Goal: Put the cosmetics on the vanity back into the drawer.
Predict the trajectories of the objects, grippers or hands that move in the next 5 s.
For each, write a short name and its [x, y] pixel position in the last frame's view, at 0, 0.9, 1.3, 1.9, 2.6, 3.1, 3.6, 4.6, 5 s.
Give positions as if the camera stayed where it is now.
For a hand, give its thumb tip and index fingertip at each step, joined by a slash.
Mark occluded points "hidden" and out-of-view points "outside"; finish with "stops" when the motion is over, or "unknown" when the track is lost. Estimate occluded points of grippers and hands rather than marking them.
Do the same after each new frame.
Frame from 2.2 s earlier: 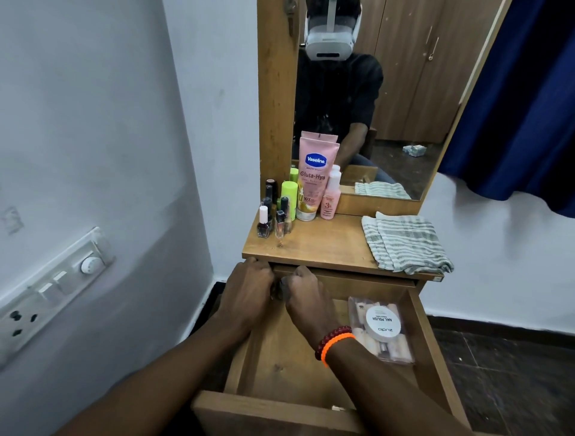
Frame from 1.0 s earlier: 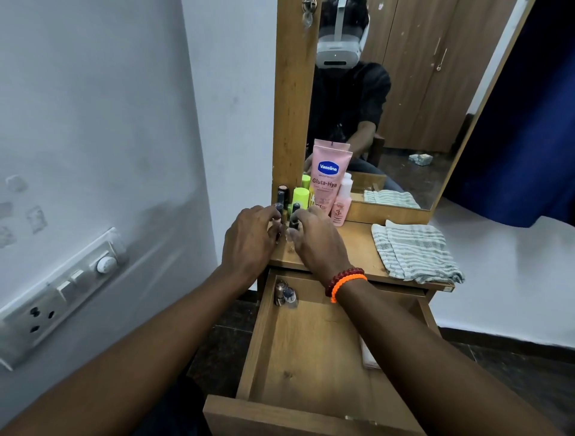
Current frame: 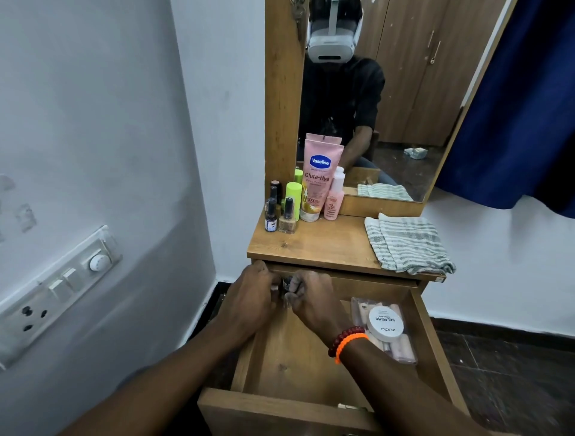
dark blue nail polish with white label: [270, 216] [270, 216] [274, 249] [279, 308] [274, 308] stops
square clear nail polish with black cap: [287, 218] [287, 218] [286, 215] [305, 290] [290, 313] stops
glitter nail polish: hidden hidden hidden [271, 212] [271, 212] [271, 212] [272, 209] [269, 319] [270, 320]
pink and red lip balm: hidden hidden hidden [290, 213] [290, 213] [290, 213] [290, 213] [288, 328] [286, 328]
left hand: [279, 287]/[282, 290] [269, 244]/[267, 233] [275, 208]/[275, 202] [279, 290]/[284, 287] [271, 300]/[276, 301] [278, 251]/[278, 245] [274, 213]/[272, 204] [271, 321]/[274, 323] [265, 318]/[272, 325]
right hand: [292, 294]/[293, 297] [300, 267]/[309, 270] [284, 204]/[286, 196] [304, 273]/[308, 268] [289, 301]/[290, 302] [298, 242]/[299, 228] [290, 206]/[293, 198] [290, 315]/[290, 321] [289, 317]/[288, 323]

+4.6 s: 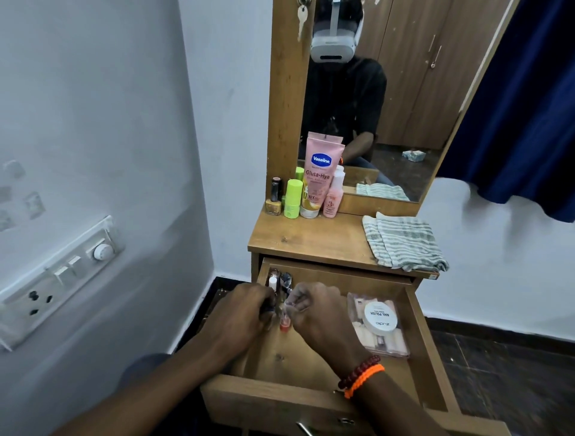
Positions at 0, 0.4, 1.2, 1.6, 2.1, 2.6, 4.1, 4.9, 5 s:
gold nail polish with black cap: [273, 200] [273, 200] [274, 189] [277, 186] [284, 291] [269, 331] [269, 313] [268, 327] [268, 327]
lime green cylindrical container: [293, 199] [293, 199] [293, 199] [287, 197] [303, 268] [301, 297] [289, 334] stops
left hand: [270, 312]/[273, 314] [264, 309]/[270, 316] [277, 193]/[275, 180] [277, 190]/[277, 189] [287, 273]/[292, 270] [277, 319]/[278, 310] [281, 316]/[281, 309] [281, 191]/[280, 184] [277, 191]/[276, 185]
right hand: [289, 307]/[288, 312] [287, 308]/[286, 314] [292, 201]/[300, 173] [284, 194]/[293, 181] [292, 269]/[302, 249] [296, 300]/[303, 283] [279, 316]/[294, 293] [287, 186]/[291, 191] [286, 186]/[290, 187]

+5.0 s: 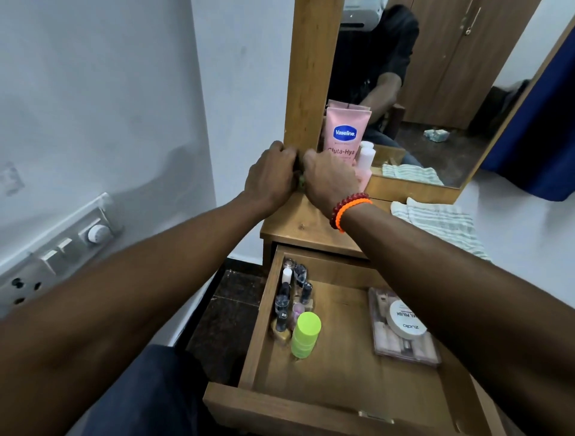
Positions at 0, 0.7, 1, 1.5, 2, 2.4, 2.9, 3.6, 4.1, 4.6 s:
black lipstick tube: hidden [289, 277] [283, 373] [275, 360] [276, 363] [284, 358] stops
green nail polish with black cap: hidden [338, 267] [337, 367] [304, 369] stops
pink Vaseline lotion tube: [342, 150] [342, 150] [342, 150] [342, 150] [342, 150] [342, 150] [342, 154] [364, 135] [424, 342] [401, 402]
left hand: [295, 171]/[294, 163] [293, 262]/[295, 256] [291, 359]/[289, 345] [285, 347]/[286, 330] [276, 347]/[277, 337] [306, 215]/[298, 195] [344, 185]/[328, 173] [345, 171]/[332, 151] [389, 346]/[388, 335] [381, 394]/[371, 366]
right hand: [306, 165]/[310, 167] [353, 241]/[359, 239] [345, 353]/[355, 364] [313, 363]/[314, 372] [301, 362]/[323, 364] [347, 221]/[355, 215] [355, 118]/[350, 116] [394, 104]/[392, 111] [466, 328]/[449, 312] [439, 381]/[424, 367]

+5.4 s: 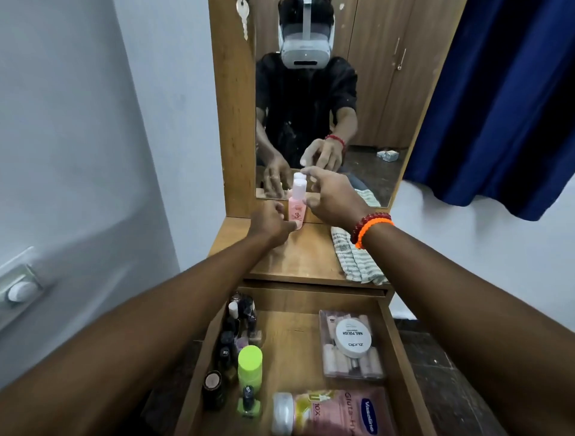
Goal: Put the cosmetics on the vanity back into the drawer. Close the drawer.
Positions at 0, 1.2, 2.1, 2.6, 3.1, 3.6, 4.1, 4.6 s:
small pink bottle with white cap: [297, 203] [305, 335] [304, 363] [301, 403] [301, 403] [301, 403] hidden hidden
wooden drawer with metal handle: [298, 373] [298, 373] [298, 373] [306, 411] [306, 394] [307, 336] [305, 303] [303, 292]
left hand: [299, 224]/[285, 211] [303, 348]/[295, 351] [301, 340]/[300, 331] outside outside/[261, 376] [276, 350]/[264, 271] [277, 295]/[269, 247] [255, 300]/[266, 265]
right hand: [306, 198]/[302, 174] [309, 337]/[317, 326] [319, 328]/[325, 326] outside outside [336, 343]/[319, 296] [333, 291]/[323, 276] [331, 282]/[325, 277]

